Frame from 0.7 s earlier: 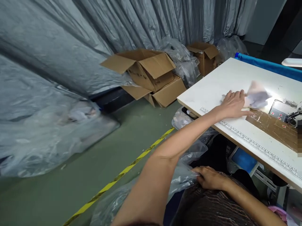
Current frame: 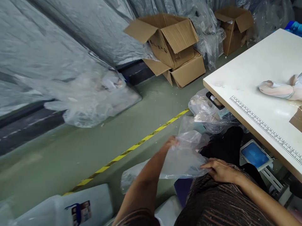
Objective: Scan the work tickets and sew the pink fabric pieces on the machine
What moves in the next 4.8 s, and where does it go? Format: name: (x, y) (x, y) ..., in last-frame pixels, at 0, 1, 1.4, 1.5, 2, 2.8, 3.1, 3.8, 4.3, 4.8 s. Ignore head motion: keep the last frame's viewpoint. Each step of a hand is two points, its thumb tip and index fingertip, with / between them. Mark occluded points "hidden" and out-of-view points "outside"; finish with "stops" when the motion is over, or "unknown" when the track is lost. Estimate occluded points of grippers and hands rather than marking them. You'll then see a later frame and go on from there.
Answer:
clear plastic bag: (177, 162) (192, 119) hidden hidden hidden (278, 139) stops
stack of pink fabric pieces: (281, 91) (281, 91) (281, 91) (281, 91) (290, 99) outside outside hidden hidden (288, 139)
white paper ticket: (290, 89) (290, 89) (290, 89) (290, 89) (293, 88) (285, 131) (294, 138) (289, 129) (275, 123) (288, 133)

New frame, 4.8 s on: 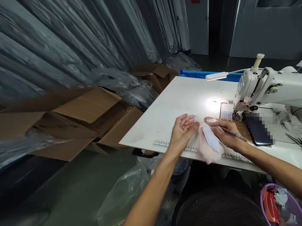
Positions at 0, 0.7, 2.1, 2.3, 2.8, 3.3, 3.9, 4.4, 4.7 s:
stack of pink fabric pieces: (206, 148) (212, 150) (218, 160) (221, 158) (216, 151) (221, 151) (214, 137) stops
white paper ticket: (211, 138) (191, 154) (220, 138) (221, 147) (220, 151) (219, 152) (224, 129) stops
pen: (229, 131) (239, 150) (239, 146) (241, 153) (240, 151) (241, 158) (235, 134) (240, 145) (241, 144)
thin rubber band: hidden hidden (215, 148) (221, 156) (219, 160) (200, 134) (189, 119) stops
left hand: (198, 121)/(188, 114) (203, 146)/(206, 141) (208, 145)/(211, 145) (210, 154)/(216, 155) (210, 162)/(213, 165) (168, 116)/(167, 119) (204, 129)/(205, 121) (206, 133)/(208, 131) (208, 136)/(209, 135)
right hand: (210, 128)/(207, 127) (219, 135)/(208, 126) (216, 149)/(211, 152) (216, 169)/(214, 167) (219, 169)/(217, 161) (226, 161)/(221, 158) (222, 136)/(224, 127) (222, 148)/(225, 123) (224, 147)/(226, 123)

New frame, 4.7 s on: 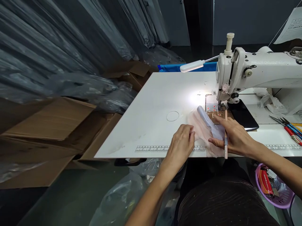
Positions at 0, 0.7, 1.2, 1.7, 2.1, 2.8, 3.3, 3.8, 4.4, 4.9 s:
stack of pink fabric pieces: (203, 131) (212, 130) (211, 129) (199, 131) (193, 132) (193, 132) (196, 130) (192, 133) (193, 137) (194, 138)
white paper ticket: (210, 122) (220, 114) (214, 111) (191, 113) (191, 113) (199, 113) (201, 110) (197, 113) (192, 114) (187, 115)
pen: (226, 134) (233, 125) (229, 129) (213, 120) (214, 117) (212, 126) (214, 120) (207, 126) (205, 120) (204, 116)
left hand: (193, 131)/(195, 130) (201, 130)/(199, 122) (213, 127)/(207, 122) (194, 136)/(194, 132) (185, 137)/(187, 139) (184, 125)/(183, 122) (189, 133)/(192, 129) (187, 125)/(185, 117) (193, 128)/(189, 118) (191, 127)/(189, 124)
right hand: (209, 140)/(210, 115) (227, 123)/(219, 113) (217, 130)/(216, 111) (207, 121)/(197, 116) (202, 116)/(194, 109) (206, 123)/(199, 118) (209, 115)/(205, 114) (202, 123)/(193, 121) unknown

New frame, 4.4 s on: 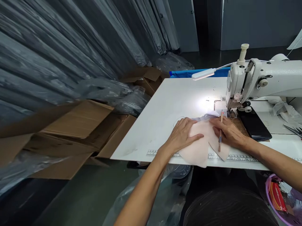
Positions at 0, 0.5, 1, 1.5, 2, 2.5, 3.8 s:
stack of pink fabric pieces: (202, 143) (203, 145) (194, 135) (189, 122) (186, 121) stops
white paper ticket: (201, 120) (197, 121) (203, 107) (217, 130) (213, 149) (211, 138) (214, 152)
pen: (215, 127) (213, 122) (241, 129) (254, 148) (241, 160) (235, 139) (231, 144)
left hand: (202, 135)/(198, 124) (201, 134)/(198, 131) (190, 124)/(186, 121) (188, 113)/(183, 102) (203, 160)/(214, 157) (221, 158)/(221, 154) (247, 177)/(243, 166)

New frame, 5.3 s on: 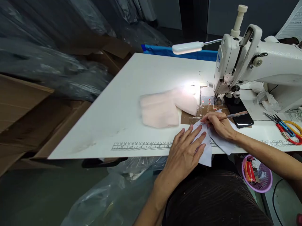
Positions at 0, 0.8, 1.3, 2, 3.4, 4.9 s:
white paper ticket: (210, 138) (209, 136) (216, 133) (212, 137) (211, 136) (212, 141)
pen: (226, 117) (227, 119) (245, 111) (234, 117) (236, 111) (260, 113)
left hand: (202, 144)/(205, 133) (202, 143)/(204, 135) (201, 143)/(208, 132) (211, 143)/(212, 134) (214, 143)/(215, 132) (226, 161)/(215, 135)
right hand: (207, 117)/(203, 124) (209, 120)/(210, 127) (221, 103)/(220, 111) (219, 120)/(215, 127) (221, 115)/(223, 124) (233, 133)/(221, 133)

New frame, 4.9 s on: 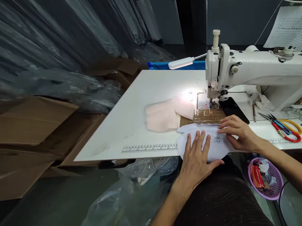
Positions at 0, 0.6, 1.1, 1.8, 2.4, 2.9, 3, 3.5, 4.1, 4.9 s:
stack of pink fabric pieces: (168, 114) (169, 111) (165, 106) (159, 109) stops
white paper ticket: (207, 141) (212, 146) (202, 136) (200, 141) (192, 125) (199, 130) (204, 129) (211, 126) (208, 136) (202, 134)
white paper ticket: hidden hidden hidden hidden (201, 152) (183, 156) (179, 157) (160, 162) (173, 191) (187, 188)
pen: (254, 112) (254, 112) (254, 112) (254, 112) (254, 112) (254, 112) (254, 112) (255, 111) (257, 109) (214, 126)
left hand: (222, 160)/(210, 136) (177, 129)/(170, 110) (150, 117)/(164, 109) (194, 149)/(194, 154) (198, 153)/(203, 145) unknown
right hand: (225, 132)/(214, 133) (228, 147)/(221, 141) (216, 140)/(211, 135) (222, 131)/(219, 133) (200, 143)/(210, 144) (216, 125)/(214, 124) (225, 117)/(221, 115) (249, 108)/(247, 108) (250, 117)/(245, 108) (200, 127)/(200, 134)

